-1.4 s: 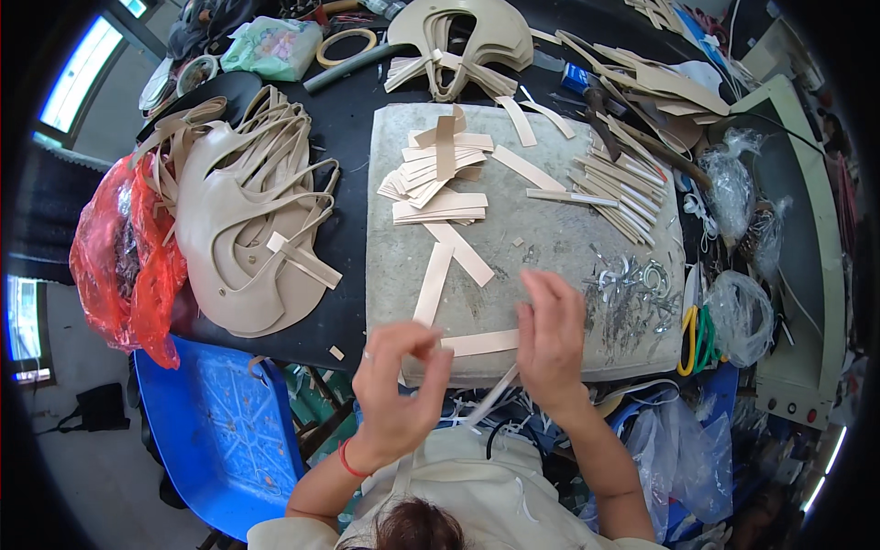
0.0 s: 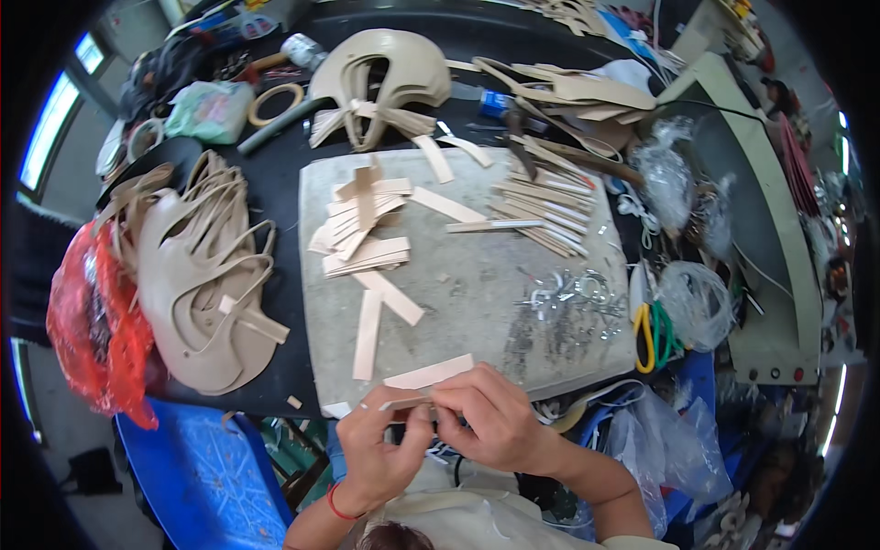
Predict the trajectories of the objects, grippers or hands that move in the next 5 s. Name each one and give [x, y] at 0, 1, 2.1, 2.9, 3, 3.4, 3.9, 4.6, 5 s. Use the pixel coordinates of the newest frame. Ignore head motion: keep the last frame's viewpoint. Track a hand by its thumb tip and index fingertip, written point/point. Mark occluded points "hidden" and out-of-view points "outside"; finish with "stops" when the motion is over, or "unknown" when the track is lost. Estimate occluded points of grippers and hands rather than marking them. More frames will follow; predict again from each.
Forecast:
narrow beige leather strip: [410, 401] [407, 375] [419, 342] [338, 356] [320, 359] [274, 395] [303, 396] [336, 395] [354, 394]
beige horseshoe-shaped leather shoe upper: [173, 341] [173, 341] [173, 341] [202, 333] [203, 335] [217, 290] [288, 265] [304, 259] [305, 254]
left hand: [422, 405]/[424, 401] [393, 375]/[411, 363] [291, 324]/[291, 307] [263, 401]/[226, 343] [278, 396]/[238, 348] [262, 400]/[243, 369] [310, 408]/[295, 371] [328, 405]/[331, 383] [323, 403]/[329, 382]
right hand: [442, 403]/[439, 389] [555, 358]/[547, 340] [429, 357]/[417, 335] [370, 363]/[358, 351] [347, 365]/[339, 355] [305, 399]/[298, 387] [328, 392]/[325, 382] [343, 397]/[340, 386] [356, 401]/[358, 384]

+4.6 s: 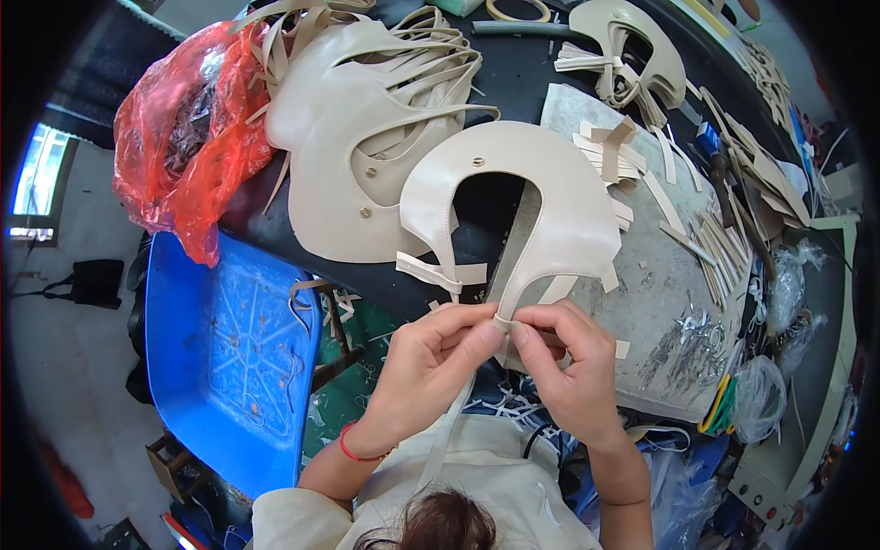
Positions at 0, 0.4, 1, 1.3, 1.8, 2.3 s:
narrow beige leather strip: [506, 324] [531, 333] [520, 337] [520, 346] [600, 356] [592, 348]
beige horseshoe-shaped leather shoe upper: [536, 168] [538, 164] [538, 161] [546, 182] [566, 203] [558, 195]
left hand: [490, 331]/[497, 308] [492, 328]/[497, 306] [498, 337]/[502, 329] [514, 358]/[505, 344] [574, 366]/[570, 353] [577, 346]/[573, 326]
right hand: [519, 331]/[520, 318] [532, 341]/[546, 326] [532, 347]/[540, 332] [544, 353]/[557, 324] [633, 357]/[640, 342] [623, 347]/[636, 338]

